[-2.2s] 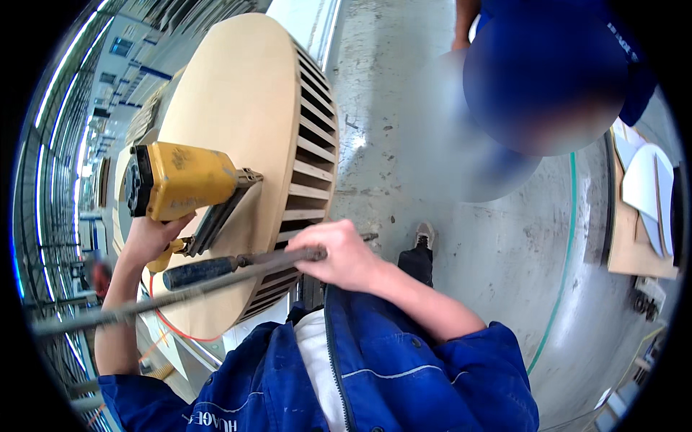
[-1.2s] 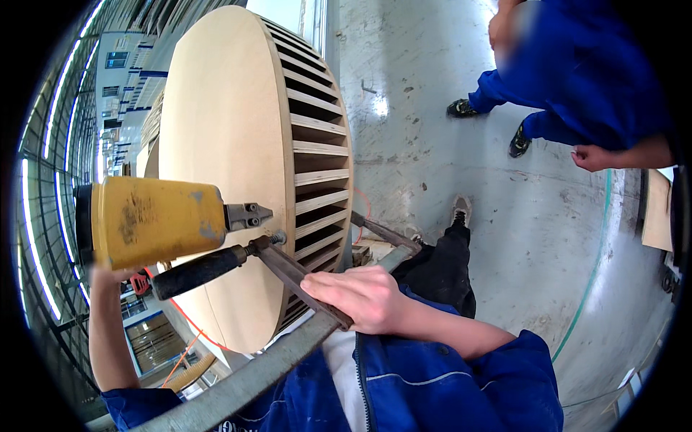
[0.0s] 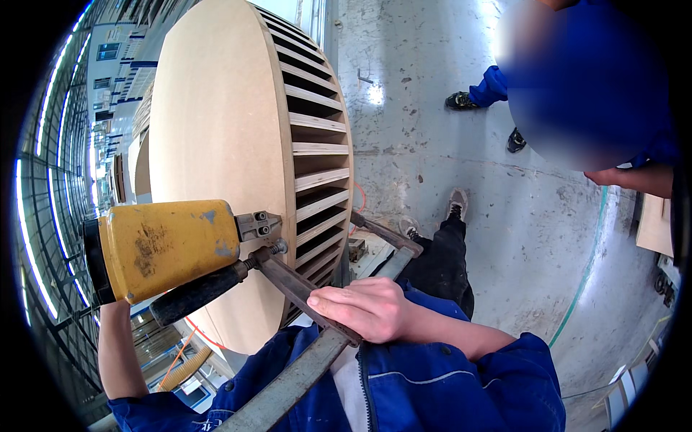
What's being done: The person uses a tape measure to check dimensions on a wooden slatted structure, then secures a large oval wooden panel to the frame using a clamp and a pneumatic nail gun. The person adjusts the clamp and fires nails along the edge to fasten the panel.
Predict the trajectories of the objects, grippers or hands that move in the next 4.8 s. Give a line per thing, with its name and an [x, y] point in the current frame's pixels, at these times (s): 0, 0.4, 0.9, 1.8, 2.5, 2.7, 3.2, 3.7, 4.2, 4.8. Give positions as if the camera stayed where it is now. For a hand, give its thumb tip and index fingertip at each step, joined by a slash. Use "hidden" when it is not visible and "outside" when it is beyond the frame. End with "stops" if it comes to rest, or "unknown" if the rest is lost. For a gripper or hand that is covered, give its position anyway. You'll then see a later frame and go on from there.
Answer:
yellow pneumatic nail gun: [173, 248] [172, 242] [153, 241] [164, 234] [165, 235] [166, 233] [147, 230] [163, 232] stops
left hand: [144, 258]/[138, 233] [151, 258]/[144, 232] [149, 270]/[142, 242] [160, 266]/[150, 236] [163, 268]/[159, 243] [164, 266]/[159, 240] [155, 261]/[148, 242] [165, 263]/[161, 244] stops

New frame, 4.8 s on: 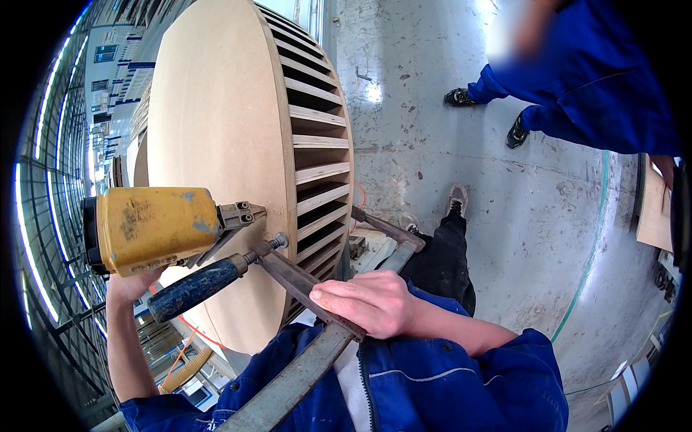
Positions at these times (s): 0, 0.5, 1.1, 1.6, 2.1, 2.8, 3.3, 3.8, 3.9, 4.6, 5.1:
yellow pneumatic nail gun: [163, 229] [150, 229] [168, 225] [167, 221] [166, 216] [165, 211] [133, 242] [193, 282] [203, 291] [224, 281] [224, 288]
left hand: [165, 260]/[161, 241] [157, 264]/[150, 243] [171, 261]/[167, 239] [171, 256]/[165, 236] [170, 254]/[165, 234] [169, 252]/[163, 229] [144, 261]/[141, 256] [201, 302]/[189, 297] [211, 306]/[202, 300] [241, 308]/[215, 288] [243, 303]/[208, 281]
right hand: [336, 312]/[318, 292] [328, 310]/[318, 292] [327, 310]/[319, 292] [333, 311]/[316, 291] [336, 311]/[315, 291] [329, 311]/[320, 291] [328, 314]/[311, 291] [314, 219]/[306, 191] [309, 222]/[301, 196] [297, 199]/[296, 190] [315, 188]/[311, 175]

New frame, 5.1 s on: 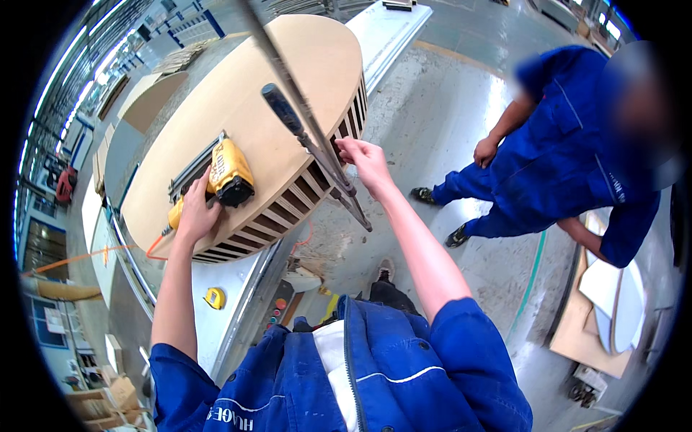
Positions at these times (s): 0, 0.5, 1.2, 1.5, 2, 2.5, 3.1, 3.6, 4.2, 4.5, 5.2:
metal bar clamp with blue handle: [336, 178] [343, 164] [356, 127] [370, 138] [429, 194] [440, 246] [423, 290] [406, 309] [403, 336] stops
left hand: [216, 204]/[209, 166] [255, 145]/[239, 123] [292, 84]/[289, 112] [335, 82]/[325, 108] [389, 181]/[377, 171] [421, 283]/[400, 275] [430, 338]/[420, 341] [414, 349]/[406, 350] [416, 362]/[408, 362] [414, 365]/[405, 364] [413, 368]/[405, 368]
right hand: [340, 143]/[336, 142] [332, 179]/[329, 155] [360, 137]/[345, 125] [373, 139]/[364, 128] [421, 210]/[415, 204] [428, 257]/[424, 256] [410, 293]/[406, 292] [396, 313]/[391, 312] [395, 340]/[392, 343] stops

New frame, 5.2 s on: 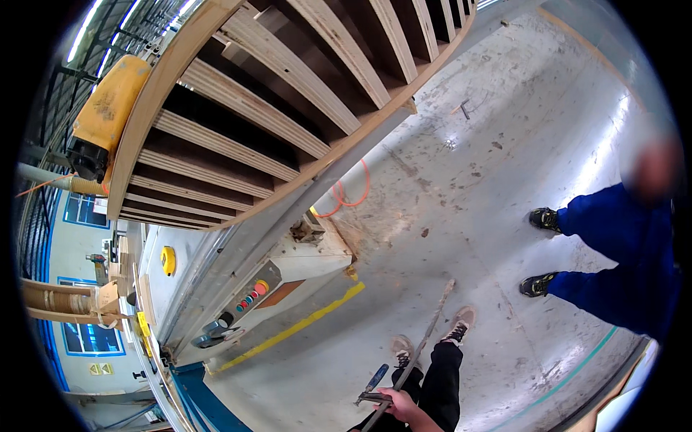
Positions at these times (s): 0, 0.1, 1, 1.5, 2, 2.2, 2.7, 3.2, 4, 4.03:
left hand: [377, 430]/[372, 422] [376, 430]/[371, 422] [381, 431]/[374, 424] [379, 429]/[376, 423] outside/[364, 431] outside outside outside/[358, 431] outside outside
right hand: [382, 388]/[377, 391] [382, 387]/[377, 390] [388, 384]/[387, 382] [391, 378]/[388, 376] [386, 386]/[382, 387] [388, 387]/[384, 388] [381, 391]/[380, 394] [383, 371]/[380, 376] [404, 376]/[399, 384] [405, 378]/[400, 386]

